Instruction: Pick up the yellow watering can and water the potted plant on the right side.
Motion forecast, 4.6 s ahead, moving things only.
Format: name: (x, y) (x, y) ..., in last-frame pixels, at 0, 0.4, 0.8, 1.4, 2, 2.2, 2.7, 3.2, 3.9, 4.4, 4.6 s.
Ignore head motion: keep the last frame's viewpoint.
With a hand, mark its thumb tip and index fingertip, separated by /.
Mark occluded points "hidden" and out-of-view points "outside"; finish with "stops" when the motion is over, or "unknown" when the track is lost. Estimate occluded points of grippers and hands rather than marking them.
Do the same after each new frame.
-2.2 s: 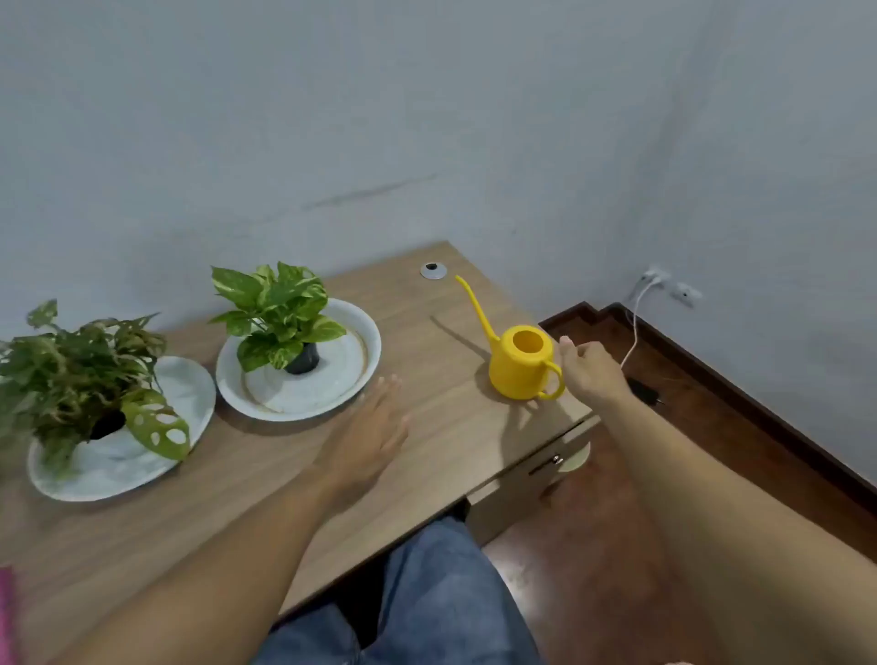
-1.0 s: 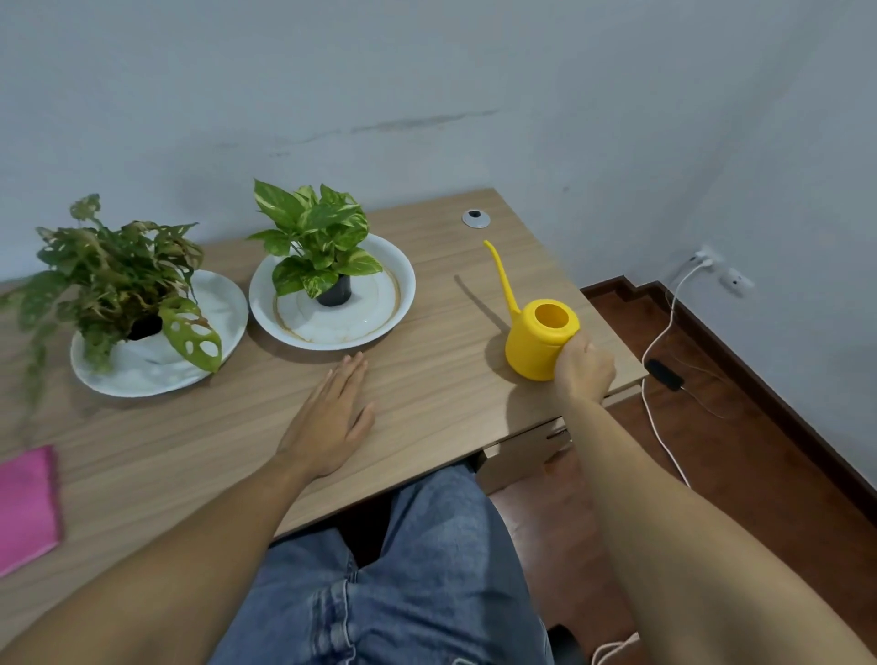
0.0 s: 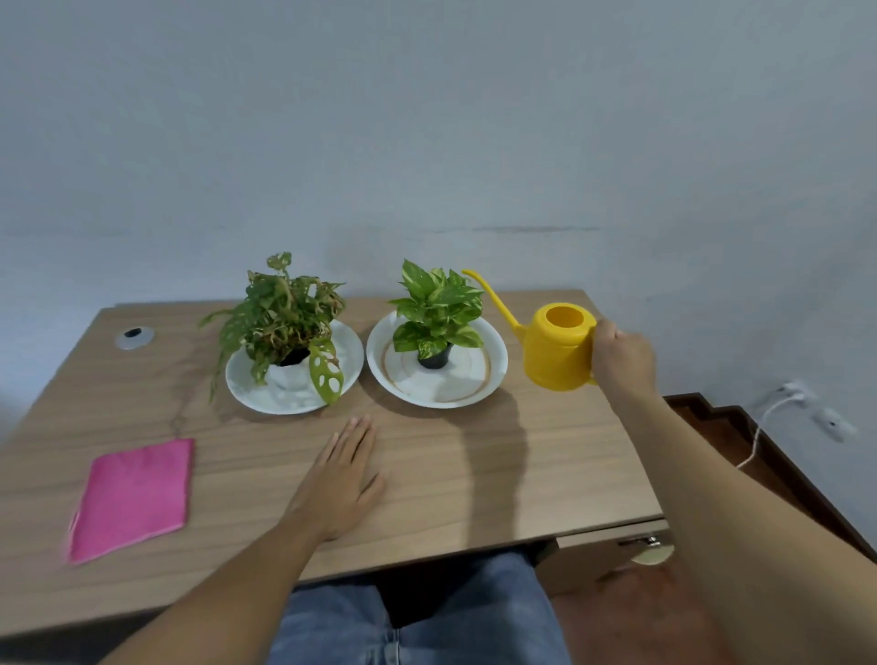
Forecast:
yellow watering can: (559, 348) (546, 327) (547, 338) (542, 339) (556, 335) (561, 334) (571, 333) (599, 325) (595, 333) (641, 353) (651, 354)
potted pothos on white saucer: (434, 350) (434, 350) (434, 350) (431, 347) (438, 347) (447, 347) (468, 347) stops
left hand: (382, 469)/(369, 424) (379, 469)/(367, 423) (380, 459)/(366, 414) (398, 383)/(373, 354) (415, 384)/(369, 359) (423, 386)/(380, 359) (448, 388)/(407, 357) (394, 435)/(385, 396) (385, 456)/(374, 411) stops
right hand: (610, 323)/(598, 356) (595, 295)/(593, 332) (595, 303)/(595, 341) (600, 320)/(583, 352) (611, 317)/(592, 353) (618, 317)/(601, 350) (627, 316)/(609, 343) (654, 292)/(645, 329) (641, 291)/(646, 327) (690, 311)/(700, 347) (701, 312)/(705, 350)

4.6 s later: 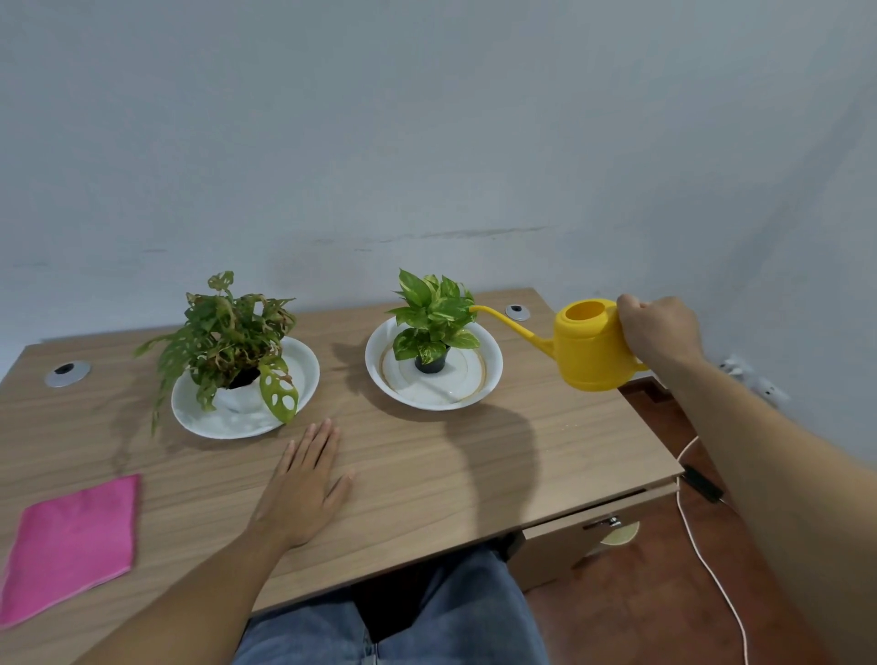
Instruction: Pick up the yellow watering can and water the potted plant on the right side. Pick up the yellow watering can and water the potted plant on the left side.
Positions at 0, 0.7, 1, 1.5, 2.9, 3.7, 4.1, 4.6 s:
yellow watering can: (592, 346) (554, 313) (560, 339) (613, 348) (415, 316) (352, 315) (402, 319) (377, 283)
left hand: (347, 473)/(334, 430) (348, 473)/(333, 428) (347, 473)/(333, 429) (348, 472)/(333, 428) (249, 508)/(228, 462) stops
right hand: (632, 302)/(638, 337) (594, 270)/(601, 300) (598, 295)/(619, 321) (656, 305)/(678, 333) (453, 270)/(458, 300) (379, 260)/(400, 282) (427, 267)/(446, 288) (408, 234)/(418, 261)

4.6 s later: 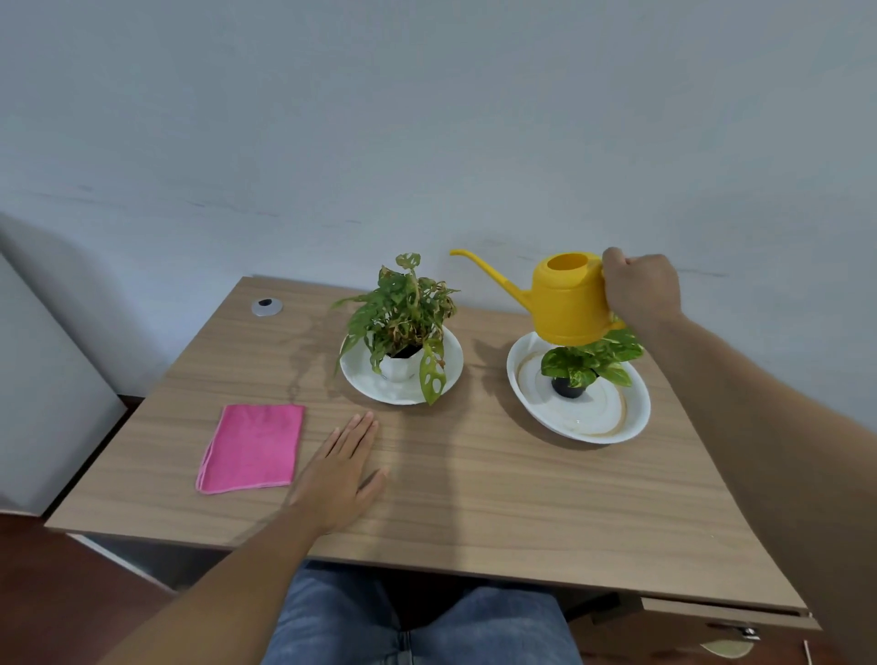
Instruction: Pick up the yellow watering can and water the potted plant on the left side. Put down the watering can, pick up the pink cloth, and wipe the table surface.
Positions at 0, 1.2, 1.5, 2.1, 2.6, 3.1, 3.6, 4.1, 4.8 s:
yellow watering can: (570, 299) (584, 358) (568, 348) (554, 327) (610, 405) (702, 493) (754, 532) (751, 515) (752, 518)
left hand: (383, 467)/(372, 420) (384, 467)/(371, 420) (384, 467)/(371, 420) (385, 469)/(370, 422) (468, 493)/(462, 439) (548, 516)/(549, 461) (574, 514)/(572, 460) (572, 511)/(571, 460) (553, 489)/(553, 440)
right hand: (617, 258)/(625, 288) (628, 309)/(646, 340) (616, 302)/(628, 330) (618, 296)/(610, 326) (689, 410)/(679, 417) (807, 509)/(792, 528) (848, 555)/(818, 563) (829, 543)/(779, 548) (801, 512)/(818, 509)

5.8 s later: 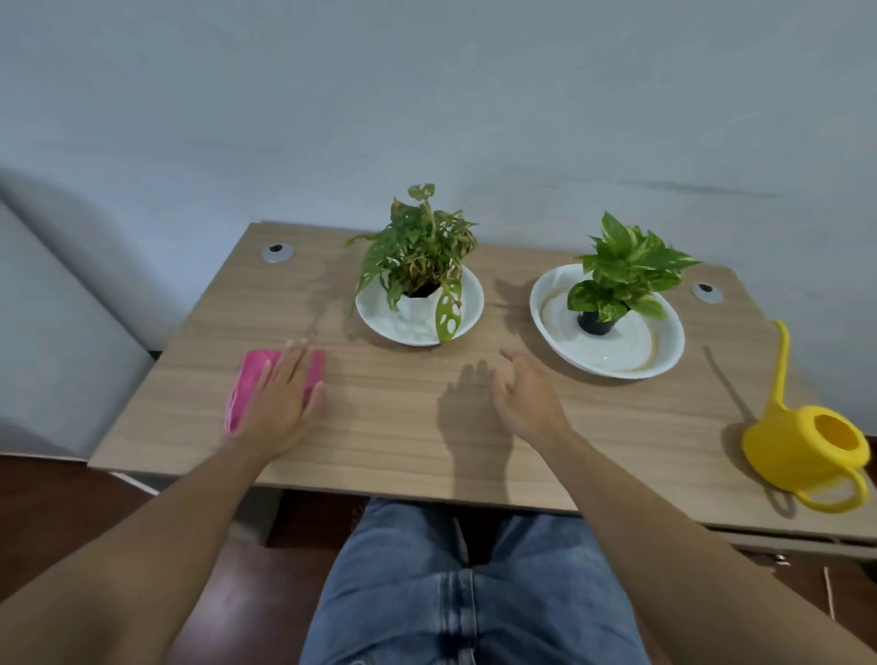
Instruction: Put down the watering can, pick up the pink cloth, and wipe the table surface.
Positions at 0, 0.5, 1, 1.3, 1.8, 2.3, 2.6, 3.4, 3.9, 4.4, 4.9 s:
pink cloth: (271, 388) (279, 391) (404, 403) (421, 404) (421, 407) (454, 399) (503, 386) (506, 376) (475, 373) (529, 381) (503, 368)
left hand: (319, 383)/(310, 351) (309, 393)/(291, 363) (433, 413)/(416, 373) (423, 394)/(413, 363) (371, 380)/(366, 348) (372, 381)/(363, 348) (373, 380)/(363, 347) (405, 384)/(408, 349) stops
right hand: (496, 369)/(505, 353) (457, 379)/(463, 364) (476, 391)/(477, 380) (482, 386)/(484, 372) (389, 393)/(388, 362) (420, 387)/(421, 356) (475, 373)/(483, 341) (482, 363)/(494, 330) (452, 358)/(460, 326) (501, 371)/(500, 334) (480, 360)/(481, 326)

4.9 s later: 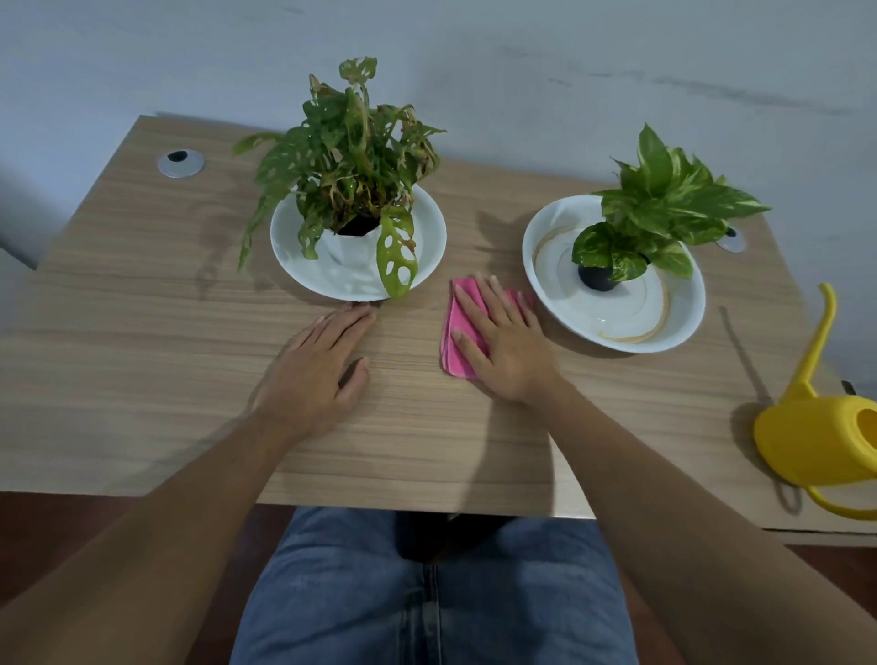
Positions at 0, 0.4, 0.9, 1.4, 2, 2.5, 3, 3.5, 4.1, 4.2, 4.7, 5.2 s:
pink cloth: (486, 328) (571, 391) (470, 319) (624, 413) (502, 391) (470, 348) (431, 329) (432, 343) (471, 266) (473, 276) (518, 366) (614, 405)
left hand: (364, 358)/(370, 309) (365, 361)/(369, 312) (366, 362)/(372, 313) (366, 362)/(370, 312) (367, 363)/(371, 314) (366, 363)/(370, 315) (357, 357)/(358, 311) (347, 358)/(357, 315) (345, 353)/(356, 310) (346, 353)/(355, 310) (350, 358)/(355, 313) (358, 363)/(358, 317)
right hand: (460, 328)/(463, 282) (550, 396)/(545, 343) (439, 315)/(449, 272) (596, 414)/(597, 362) (474, 391)/(477, 338) (439, 346)/(445, 298) (401, 317)/(433, 282) (402, 341)/(423, 296) (443, 263)/(462, 229) (446, 272)/(464, 238) (495, 369)/(500, 323) (583, 395)/(602, 356)

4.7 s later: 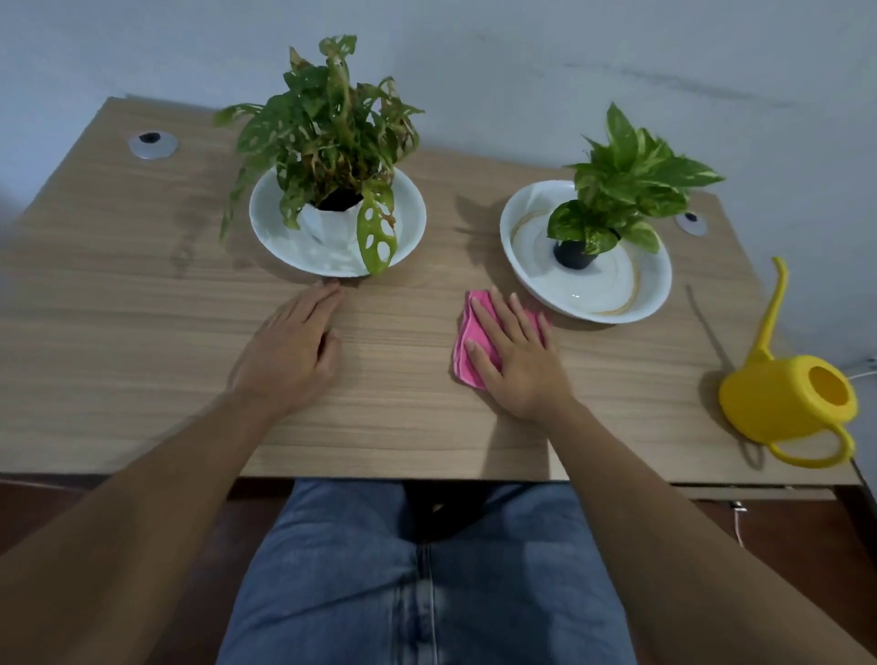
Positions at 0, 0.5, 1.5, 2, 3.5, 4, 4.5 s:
pink cloth: (499, 340) (591, 376) (454, 304) (461, 263) (385, 352) (351, 349) (171, 345)
left hand: (334, 332)/(338, 289) (342, 337)/(340, 293) (342, 335)/(339, 290) (340, 332)/(341, 288) (361, 339)/(358, 296) (366, 354)/(358, 300) (182, 353)/(177, 296)
right hand: (477, 342)/(481, 298) (561, 366)/(578, 330) (425, 302)/(435, 259) (435, 259)/(444, 225) (425, 336)/(429, 300) (461, 340)/(469, 300) (420, 339)/(442, 306)

